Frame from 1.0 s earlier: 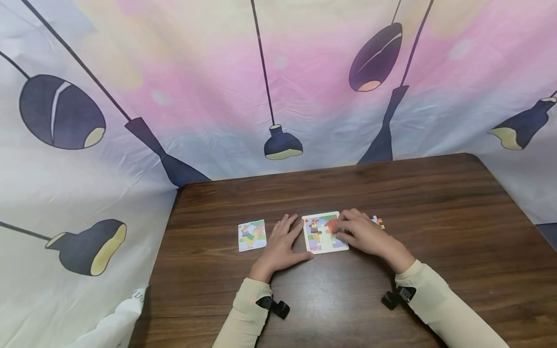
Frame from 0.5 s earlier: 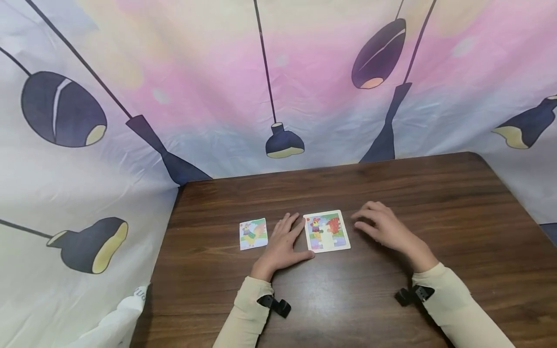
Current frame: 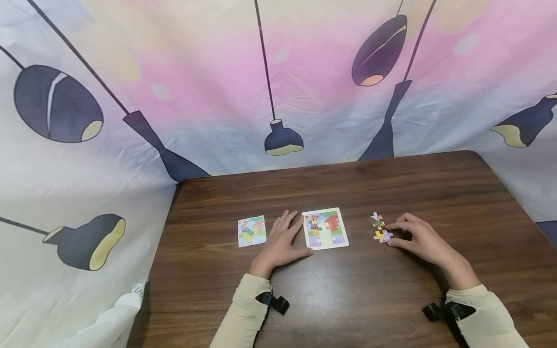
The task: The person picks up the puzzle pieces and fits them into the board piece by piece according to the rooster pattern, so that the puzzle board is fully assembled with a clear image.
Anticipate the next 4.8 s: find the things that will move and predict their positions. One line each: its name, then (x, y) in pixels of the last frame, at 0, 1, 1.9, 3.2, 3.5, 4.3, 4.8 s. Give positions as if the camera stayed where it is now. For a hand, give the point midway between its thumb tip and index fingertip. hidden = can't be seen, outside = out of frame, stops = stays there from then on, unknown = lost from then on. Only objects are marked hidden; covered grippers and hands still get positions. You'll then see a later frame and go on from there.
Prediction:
yellow and purple puzzle piece: (383, 236) (380, 242) (379, 240) (373, 247) (372, 245) (326, 239) (323, 238)
right hand: (380, 237) (380, 245) (382, 242) (375, 247) (372, 246) (329, 242) (325, 241)

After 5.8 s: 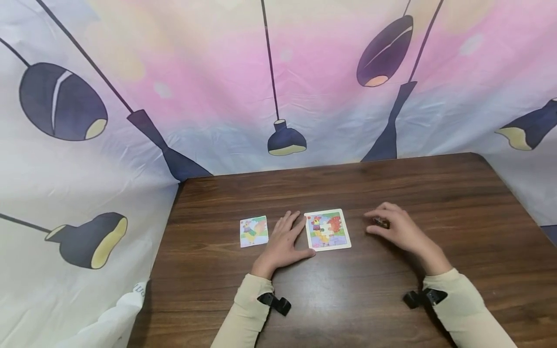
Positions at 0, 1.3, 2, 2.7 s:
green multicolored puzzle piece: (381, 222) (381, 223) (341, 227) (328, 229)
right hand: (359, 224) (373, 224) (333, 230) (317, 232)

